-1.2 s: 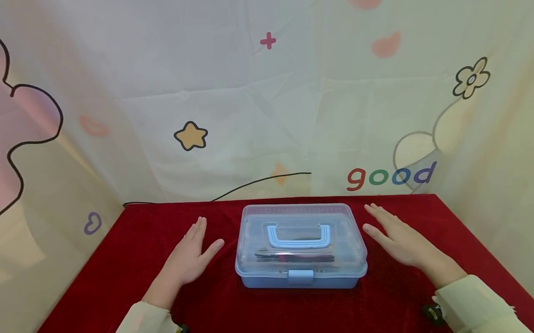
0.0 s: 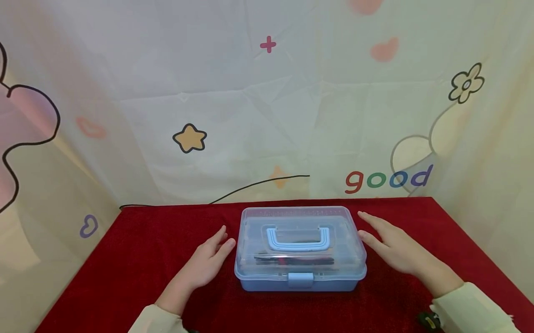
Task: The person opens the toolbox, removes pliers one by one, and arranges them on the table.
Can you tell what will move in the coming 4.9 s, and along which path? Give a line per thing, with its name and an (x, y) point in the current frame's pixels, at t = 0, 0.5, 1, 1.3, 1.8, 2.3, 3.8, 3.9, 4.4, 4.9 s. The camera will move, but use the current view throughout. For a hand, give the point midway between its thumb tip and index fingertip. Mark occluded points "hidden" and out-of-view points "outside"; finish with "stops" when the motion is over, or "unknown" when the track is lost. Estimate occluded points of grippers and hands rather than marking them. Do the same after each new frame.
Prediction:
left hand: (236, 228) (242, 227) (248, 229) stops
right hand: (356, 220) (352, 224) (350, 225) (350, 226) (349, 226) (343, 234) (311, 276) stops

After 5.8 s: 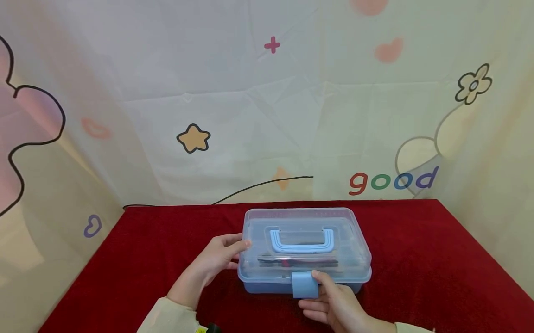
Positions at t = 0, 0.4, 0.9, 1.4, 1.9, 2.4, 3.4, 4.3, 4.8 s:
right hand: (311, 273) (312, 275) (314, 277) (315, 284) (314, 292) (312, 296) (315, 299) (322, 292) (324, 290)

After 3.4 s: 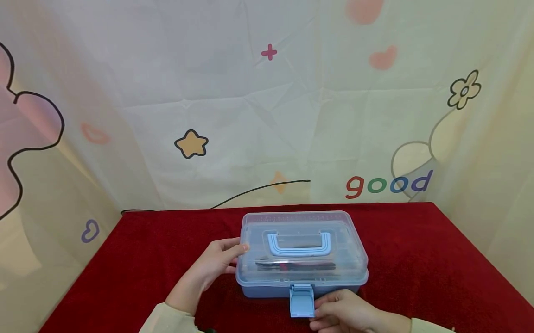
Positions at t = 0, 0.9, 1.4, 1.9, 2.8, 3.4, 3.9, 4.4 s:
left hand: (252, 236) (252, 236) (251, 236) (250, 234) (249, 230) (250, 236) (254, 244) (255, 247)
right hand: (313, 302) (320, 294) (322, 293) (328, 275) (345, 242) (351, 232) (348, 238) (349, 243)

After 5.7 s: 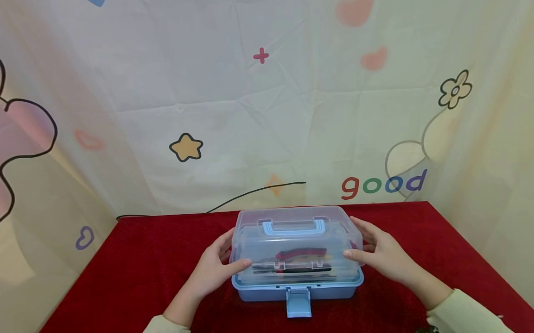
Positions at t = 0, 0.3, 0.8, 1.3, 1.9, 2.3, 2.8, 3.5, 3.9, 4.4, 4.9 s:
left hand: (249, 236) (251, 237) (248, 234) (248, 232) (247, 226) (245, 223) (244, 215) (244, 210) (244, 209) (241, 206) (242, 205)
right hand: (345, 229) (344, 225) (344, 220) (346, 226) (346, 224) (347, 222) (347, 216) (346, 210) (346, 207) (345, 203) (344, 199)

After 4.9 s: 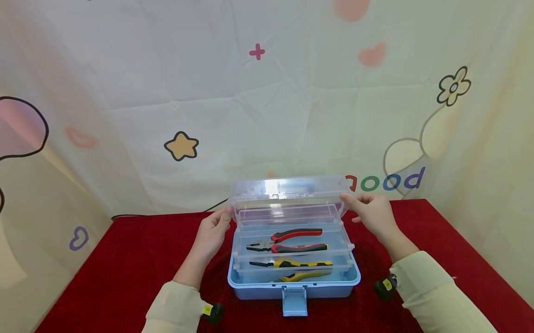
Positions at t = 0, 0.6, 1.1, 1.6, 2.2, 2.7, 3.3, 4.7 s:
right hand: (342, 197) (341, 192) (341, 187) (343, 191) (344, 186) (343, 189) (340, 192) (336, 191)

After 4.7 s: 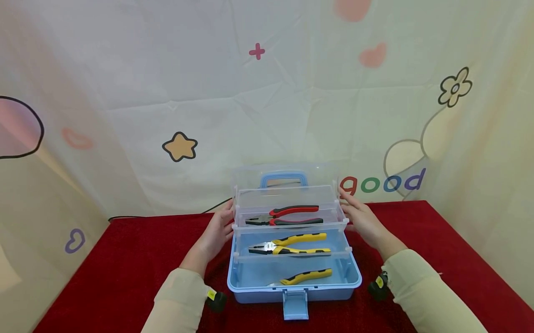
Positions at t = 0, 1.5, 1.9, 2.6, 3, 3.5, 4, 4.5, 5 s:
left hand: (239, 201) (240, 203) (240, 203) (238, 210) (238, 212) (238, 214) (239, 219) (242, 228) (241, 232)
right hand: (337, 193) (332, 196) (330, 198) (329, 204) (328, 207) (328, 210) (328, 209) (333, 208) (338, 202)

